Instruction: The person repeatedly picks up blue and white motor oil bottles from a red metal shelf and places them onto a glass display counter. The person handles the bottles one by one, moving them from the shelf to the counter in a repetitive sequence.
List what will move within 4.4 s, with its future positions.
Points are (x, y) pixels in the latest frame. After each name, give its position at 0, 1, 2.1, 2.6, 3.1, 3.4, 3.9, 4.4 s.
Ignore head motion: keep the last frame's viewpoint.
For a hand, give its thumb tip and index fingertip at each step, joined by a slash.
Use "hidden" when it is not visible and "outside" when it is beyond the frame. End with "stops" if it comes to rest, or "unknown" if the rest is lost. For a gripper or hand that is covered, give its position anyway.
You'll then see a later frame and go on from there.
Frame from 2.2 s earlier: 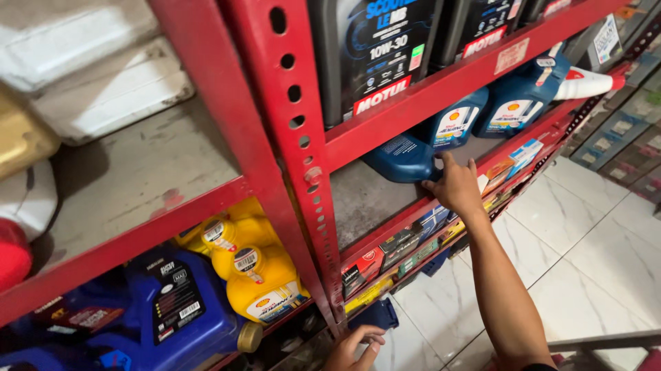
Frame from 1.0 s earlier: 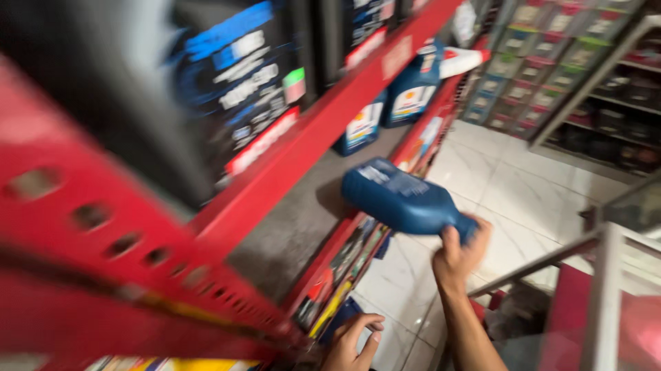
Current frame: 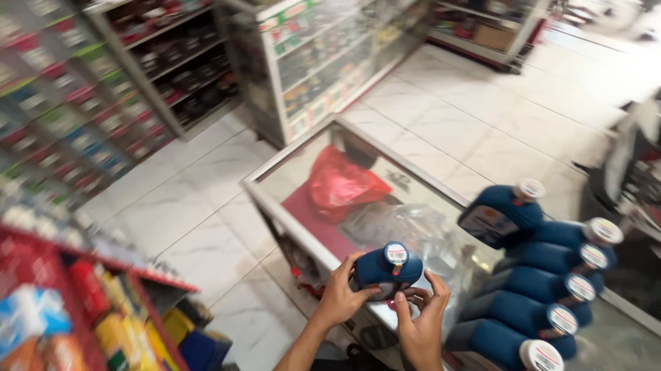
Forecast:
blue Shell motor oil bottle: (386, 272) (492, 216) (453, 163) stops
left hand: (380, 291)/(368, 258) (466, 242)/(468, 194) (366, 270)/(367, 263) outside/(306, 364) outside unknown
right hand: (398, 295)/(426, 271) (463, 250)/(493, 249) (387, 303)/(391, 308) (324, 330)/(318, 322) outside unknown

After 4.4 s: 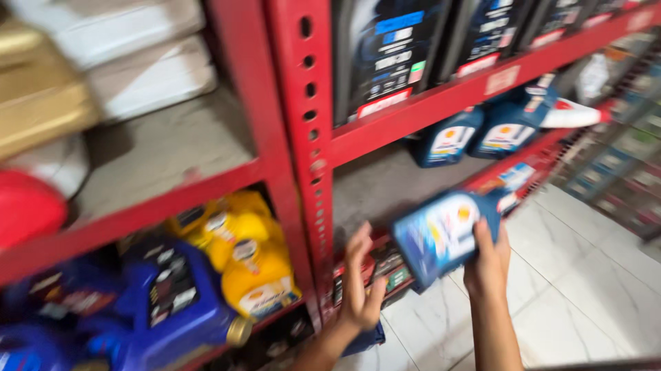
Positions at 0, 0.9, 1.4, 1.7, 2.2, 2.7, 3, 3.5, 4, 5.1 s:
blue Shell motor oil bottle: (449, 233) outside outside outside outside outside outside outside stops
left hand: (379, 274)/(365, 237) outside outside outside outside outside outside outside outside (564, 241)/(545, 225)
right hand: (482, 224)/(482, 209) outside outside outside outside outside outside outside outside (564, 217)/(543, 198)

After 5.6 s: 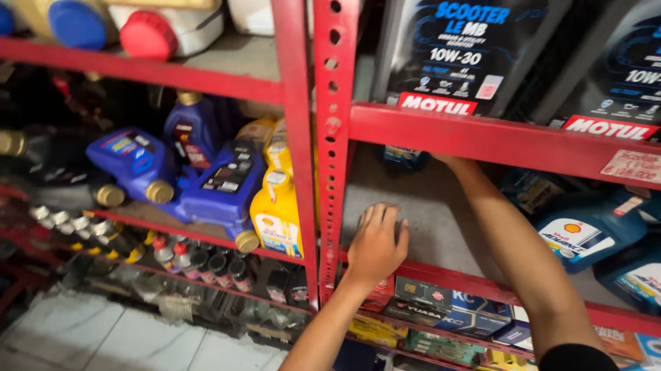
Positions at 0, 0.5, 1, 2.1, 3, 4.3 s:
blue Shell motor oil bottle: (405, 157) (450, 200) outside outside outside outside
left hand: (404, 223)/(399, 208) (397, 236)/(385, 208) outside outside outside unknown
right hand: (416, 136)/(424, 119) (468, 190)/(498, 166) outside outside outside outside

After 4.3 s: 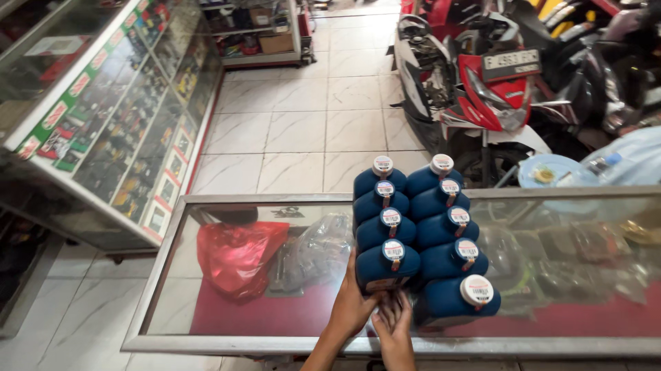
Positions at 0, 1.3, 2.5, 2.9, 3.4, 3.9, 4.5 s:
left hand: (384, 296)/(349, 246) outside unknown
right hand: (375, 318)/(396, 293) outside unknown

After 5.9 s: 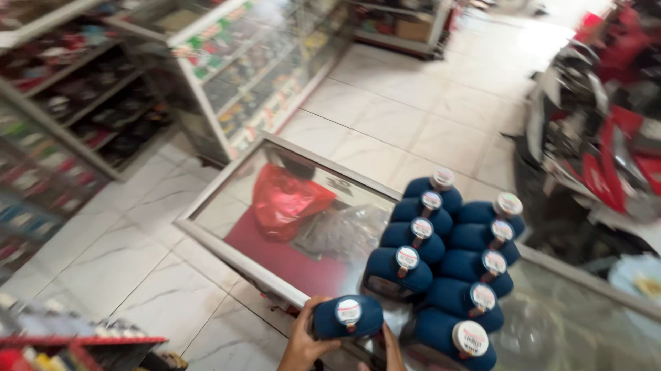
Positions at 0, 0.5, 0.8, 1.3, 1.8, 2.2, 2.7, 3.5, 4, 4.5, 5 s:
blue Shell motor oil bottle: (346, 318) (344, 257) (356, 245) (350, 259) (330, 312) stops
left hand: (342, 345)/(329, 300) (352, 312)/(353, 249) (372, 305)/(363, 244) (366, 305)/(359, 248) (330, 292)/(325, 262) (296, 346)/(278, 330) outside outside outside outside outside
right hand: (362, 355)/(384, 319) (349, 334)/(393, 318) (339, 326)/(382, 312) (347, 334)/(383, 318) (349, 340)/(352, 333) (344, 351)/(334, 343) outside outside outside outside outside

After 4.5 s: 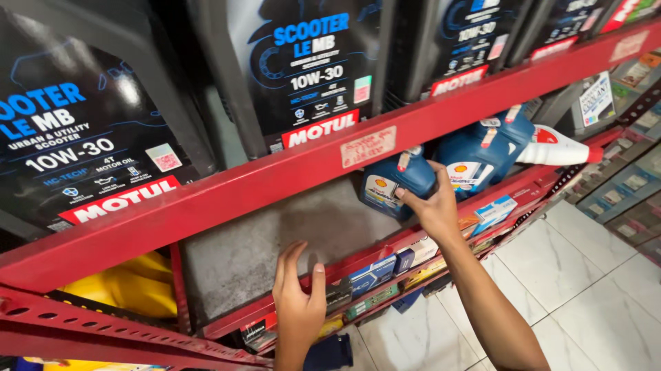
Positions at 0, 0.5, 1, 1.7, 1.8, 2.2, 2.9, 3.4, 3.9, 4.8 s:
blue Shell motor oil bottle: (396, 185) (428, 309) outside outside outside outside hidden hidden hidden hidden
left hand: (316, 264)/(304, 244) (371, 357)/(358, 304) outside outside outside outside unknown
right hand: (398, 190)/(420, 162) (442, 328)/(460, 281) outside outside outside outside unknown

